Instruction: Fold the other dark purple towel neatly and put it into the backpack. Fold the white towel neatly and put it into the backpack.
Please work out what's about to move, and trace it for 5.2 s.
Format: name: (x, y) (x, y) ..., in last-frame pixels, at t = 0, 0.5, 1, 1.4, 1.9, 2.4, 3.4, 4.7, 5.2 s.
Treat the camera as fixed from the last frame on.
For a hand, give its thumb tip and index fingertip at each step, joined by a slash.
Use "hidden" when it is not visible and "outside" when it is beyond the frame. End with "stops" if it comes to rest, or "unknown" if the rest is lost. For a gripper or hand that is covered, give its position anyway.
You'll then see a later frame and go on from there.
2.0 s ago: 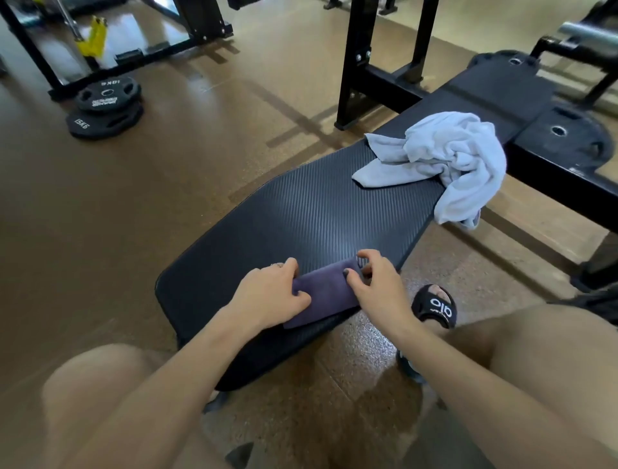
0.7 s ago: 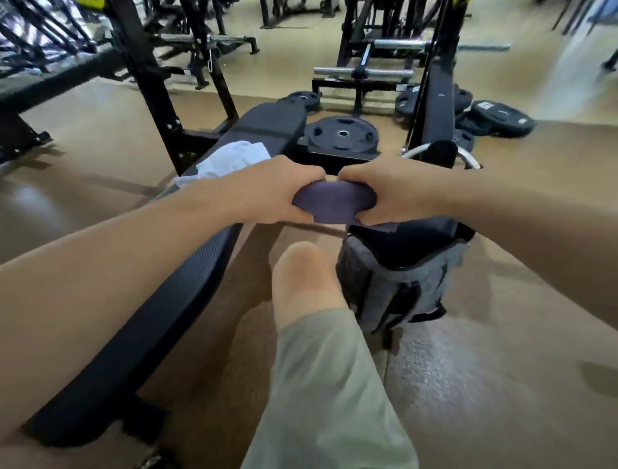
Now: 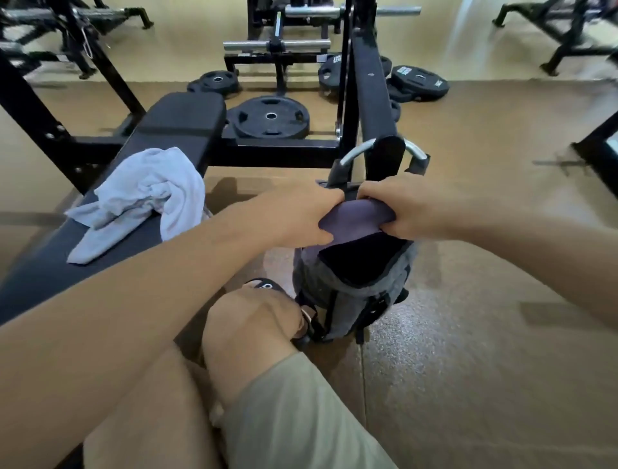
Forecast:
dark purple towel: (355, 219) (346, 244) hidden hidden hidden hidden hidden hidden hidden
white towel: (154, 189) (154, 189) (154, 189) (154, 189) (154, 189) (132, 189) (44, 260) (36, 320) (17, 288)
left hand: (329, 233)/(325, 211) (322, 235)/(343, 220) (292, 257)/(297, 255) (237, 245)/(236, 238) (153, 239)/(145, 225) (153, 219)/(116, 195) outside outside outside
right hand: (383, 222)/(365, 206) (367, 247)/(354, 234) (359, 257)/(347, 248) (336, 235)/(328, 236) (184, 206)/(192, 200) (135, 172)/(135, 179) (44, 246)/(33, 250) outside outside

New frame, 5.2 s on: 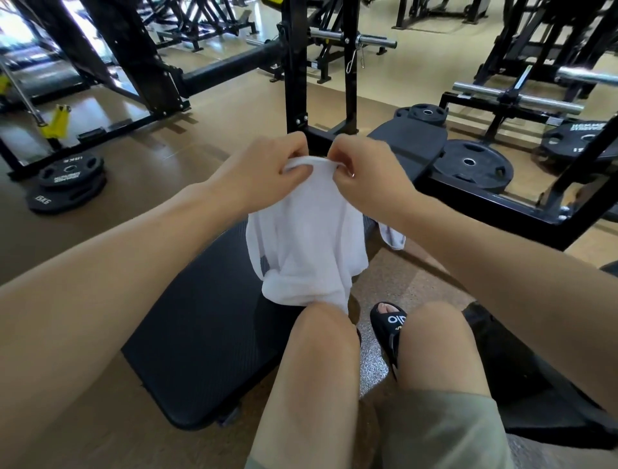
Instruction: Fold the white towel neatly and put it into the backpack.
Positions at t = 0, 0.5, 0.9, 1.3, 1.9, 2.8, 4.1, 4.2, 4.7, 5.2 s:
white towel: (309, 232) (307, 204) (307, 242) (308, 240) (322, 257) (318, 219) (290, 249) (289, 254) (261, 274) (255, 254)
left hand: (308, 164)/(300, 168) (276, 132)/(270, 135) (308, 157)/(298, 159) (305, 162)/(295, 161) (307, 195)/(313, 201) (293, 200)/(283, 208) (236, 221)/(214, 226) (224, 219)/(199, 225) (170, 238)/(156, 239) (150, 232)/(131, 243)
right hand: (348, 167)/(337, 167) (347, 151)/(340, 156) (322, 170)/(320, 165) (337, 168)/(326, 166) (350, 168)/(334, 167) (357, 122)/(348, 120) (394, 182)/(389, 180) (394, 181)/(378, 183) (345, 211)/(364, 215) (321, 175)/(343, 179)

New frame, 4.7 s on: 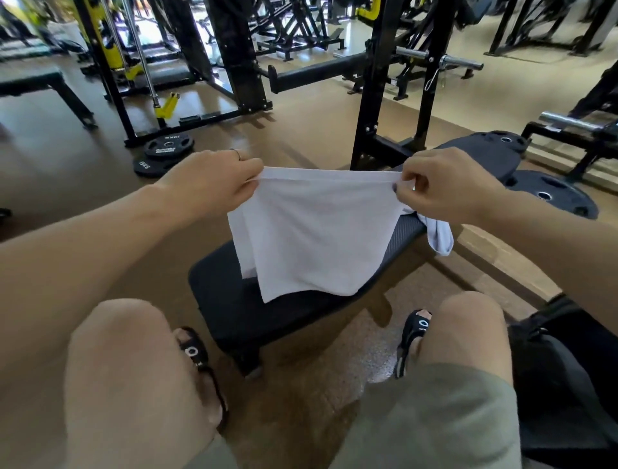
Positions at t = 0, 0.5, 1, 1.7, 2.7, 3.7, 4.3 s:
white towel: (314, 230) (306, 212) (311, 189) (322, 189) (296, 205) (300, 190) (304, 188)
left hand: (256, 177)/(245, 177) (240, 174)/(226, 180) (240, 147)/(228, 151) (256, 144)/(250, 140) (283, 150)/(278, 145) (243, 201)/(239, 196) (225, 196)/(219, 203)
right hand: (397, 182)/(413, 191) (382, 156)/(401, 161) (388, 142)/(403, 149) (398, 148)/(412, 153) (295, 134)/(293, 140) (361, 108)/(356, 111) (369, 118)/(355, 115)

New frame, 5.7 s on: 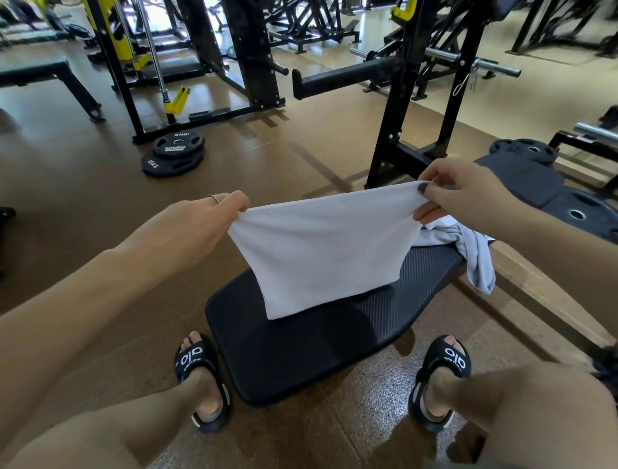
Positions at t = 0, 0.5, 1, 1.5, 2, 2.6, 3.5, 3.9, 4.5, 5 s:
white towel: (326, 247) (324, 244) (302, 217) (311, 290) (311, 300) (309, 301) (315, 297) stops
left hand: (225, 220)/(235, 214) (202, 221)/(239, 206) (198, 166)/(215, 157) (236, 377)/(258, 361) (281, 355)/(280, 348) (297, 317)/(283, 289) (310, 377)/(313, 340) (305, 380)/(315, 355) (255, 264)/(238, 246) (240, 255)/(248, 248)
right hand: (425, 186)/(419, 189) (426, 193)/(422, 197) (385, 158)/(382, 158) (402, 318)/(393, 319) (386, 332)/(369, 314) (319, 270)/(325, 247) (330, 343)/(329, 314) (318, 360)/(318, 323) (262, 392)/(262, 359) (269, 385)/(261, 368)

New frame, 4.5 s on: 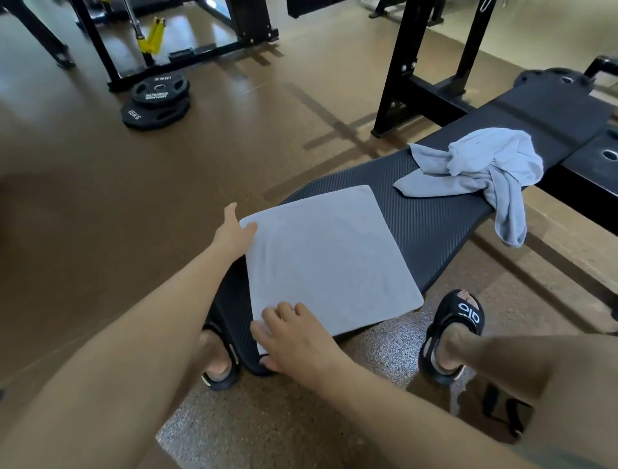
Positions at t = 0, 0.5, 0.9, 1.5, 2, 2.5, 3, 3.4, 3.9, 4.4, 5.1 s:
white towel: (326, 263) (326, 259) (352, 249) (367, 256) (365, 255) (366, 257) (366, 258) (357, 254) (362, 261) (357, 253) (354, 259)
left hand: (252, 223)/(232, 203) (235, 213)/(243, 205) (298, 163)/(312, 170) (353, 194)/(352, 189) (330, 183)/(327, 188) (335, 188)/(329, 188) (363, 228)/(367, 195) (356, 266)/(357, 233) (355, 266)/(356, 234) (364, 325)/(365, 310) (332, 279)/(332, 285)
right hand: (269, 361)/(267, 327) (276, 355)/(266, 338) (380, 280)/(385, 283) (411, 283)/(413, 277) (415, 279)/(414, 275) (417, 280)/(419, 284) (404, 272)/(416, 240) (369, 248)/(374, 220) (369, 201)/(371, 183) (416, 317)/(381, 277) (398, 271)/(406, 285)

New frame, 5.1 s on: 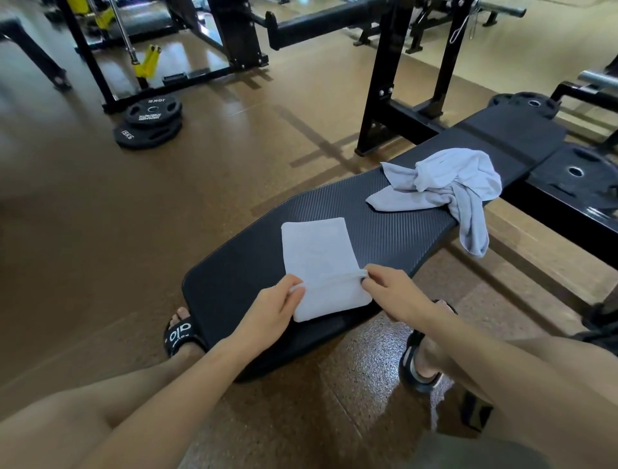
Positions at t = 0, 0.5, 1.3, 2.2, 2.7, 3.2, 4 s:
white towel: (323, 269) (322, 269) (321, 266) (317, 250) (315, 243) (313, 235) (319, 275)
left hand: (302, 288)/(303, 293) (299, 288)/(302, 296) (311, 323)/(311, 295) (292, 255)/(290, 253) (311, 281)/(302, 260) (291, 239)/(291, 230) (290, 266)/(287, 256)
right hand: (364, 279)/(371, 292) (364, 284)/(371, 298) (355, 316)/(339, 291) (343, 245)/(351, 247) (340, 277)/(329, 254) (336, 234)/(331, 225) (336, 269)/(331, 263)

